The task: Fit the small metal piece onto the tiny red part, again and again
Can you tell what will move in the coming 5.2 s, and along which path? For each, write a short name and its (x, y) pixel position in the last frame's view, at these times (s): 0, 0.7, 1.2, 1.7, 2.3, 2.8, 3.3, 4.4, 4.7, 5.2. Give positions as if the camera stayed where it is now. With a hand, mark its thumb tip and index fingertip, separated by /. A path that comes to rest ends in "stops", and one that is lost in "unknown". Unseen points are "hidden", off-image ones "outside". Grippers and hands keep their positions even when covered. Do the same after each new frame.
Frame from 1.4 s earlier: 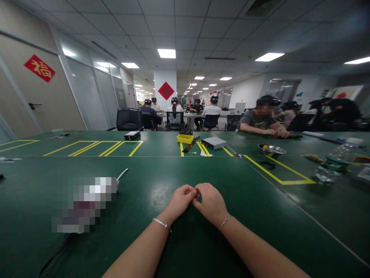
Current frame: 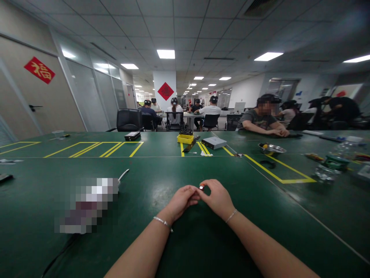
tiny red part: (202, 188) hidden hidden (295, 201) (295, 201) (295, 201) (295, 201) hidden hidden hidden
small metal piece: (201, 187) hidden hidden (295, 203) hidden hidden hidden (194, 190) stops
left hand: (197, 189)/(198, 191) (190, 199)/(193, 194) (187, 197)/(189, 194) (200, 206)/(201, 188) (199, 206)/(202, 197) (198, 207)/(203, 199) (200, 205)/(202, 195) (196, 192)/(198, 191) stops
right hand: (201, 190)/(201, 187) (273, 191)/(278, 193) (289, 196)/(300, 199) (203, 200)/(199, 191) (290, 193)/(307, 198) (289, 197)/(295, 198) (256, 185)/(253, 186) (276, 196)/(276, 196) (281, 198)/(279, 200) (216, 189)/(212, 189)

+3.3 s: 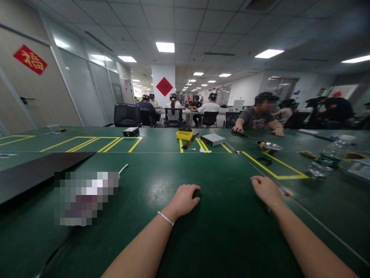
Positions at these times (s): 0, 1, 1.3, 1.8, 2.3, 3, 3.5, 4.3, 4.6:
tiny red part: (288, 194) hidden hidden hidden hidden (200, 184) (197, 185) hidden hidden
left hand: (199, 199)/(201, 190) (195, 187)/(198, 185) (195, 186)/(196, 186) (195, 186)/(197, 186) (195, 186)/(198, 185) (198, 188)/(198, 188) (198, 189)/(198, 190) (195, 183)/(197, 186) (197, 183)/(199, 187)
right hand: (253, 181)/(250, 182) (272, 191)/(271, 191) (277, 193)/(274, 194) (215, 184)/(211, 184) (203, 184)/(201, 181) (201, 184)/(199, 183) (199, 187)/(193, 184) (196, 190)/(191, 181) (195, 193)/(195, 184)

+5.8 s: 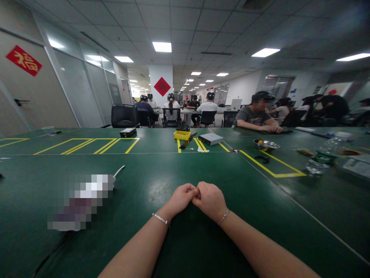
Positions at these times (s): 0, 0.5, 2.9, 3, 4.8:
tiny red part: hidden (199, 189) hidden (290, 193) hidden
small metal piece: hidden (195, 190) hidden (287, 193) hidden
left hand: (199, 191)/(198, 196) (195, 187)/(197, 193) (192, 190)/(194, 187) (196, 193)/(196, 183) (199, 195)/(199, 188)
right hand: (197, 193)/(200, 195) (195, 192)/(199, 192) (274, 184)/(282, 185) (243, 177)/(241, 172) (284, 188)/(284, 192)

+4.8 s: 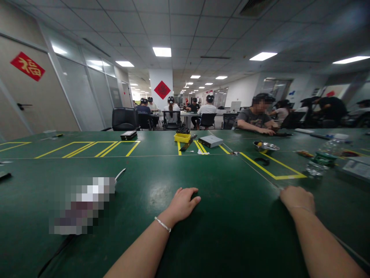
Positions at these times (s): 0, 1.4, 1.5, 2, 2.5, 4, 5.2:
left hand: (200, 198)/(200, 191) (192, 189)/(192, 188) (192, 189)/(192, 187) (195, 191)/(195, 190) (194, 195)/(194, 189) (193, 192)/(193, 189) (192, 197)/(191, 187)

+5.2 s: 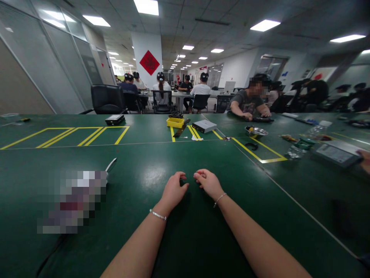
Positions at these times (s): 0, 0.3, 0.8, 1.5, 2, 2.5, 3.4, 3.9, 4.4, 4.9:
tiny red part: (197, 178) (215, 177) (244, 177) (282, 176) (282, 176) (282, 176) (238, 172) (213, 170) (202, 168) (201, 171)
small metal piece: hidden hidden hidden (276, 179) hidden hidden (188, 179) stops
left hand: (187, 184)/(186, 175) (186, 183)/(187, 177) (184, 180)/(185, 175) (188, 187)/(191, 175) (190, 190)/(194, 180) (195, 191)/(197, 180) (189, 182)/(191, 178) (188, 180)/(190, 177) stops
right hand: (195, 174)/(196, 174) (239, 172)/(242, 174) (270, 178)/(277, 179) (217, 172)/(216, 166) (272, 177)/(275, 176) (226, 173)/(224, 171) (277, 180)/(278, 179) (211, 170)/(210, 170) (200, 172)/(200, 171) (199, 170)/(197, 173)

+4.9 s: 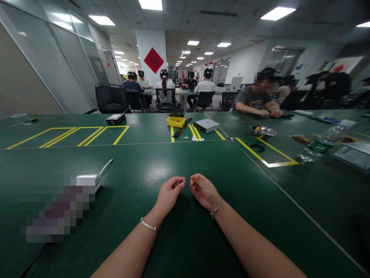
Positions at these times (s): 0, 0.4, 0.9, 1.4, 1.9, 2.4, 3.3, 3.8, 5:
tiny red part: (191, 181) (189, 182) (188, 184) (186, 182) hidden hidden (288, 189) stops
small metal piece: (184, 181) (184, 181) (184, 184) (181, 183) hidden hidden (287, 190) hidden hidden
left hand: (184, 184)/(185, 180) (183, 184)/(185, 180) (184, 186)/(185, 185) (181, 186)/(182, 184) (184, 187)/(184, 185) (183, 187)/(185, 182) (182, 191)/(186, 176) (183, 190)/(186, 179) (185, 186)/(187, 180)
right hand: (195, 176)/(193, 178) (191, 178)/(188, 179) (187, 179)/(189, 182) (189, 179)/(184, 181) (186, 182)/(188, 183) (277, 179)/(278, 180) (188, 192)/(183, 180) (277, 181)/(289, 182) (221, 179)/(219, 177)

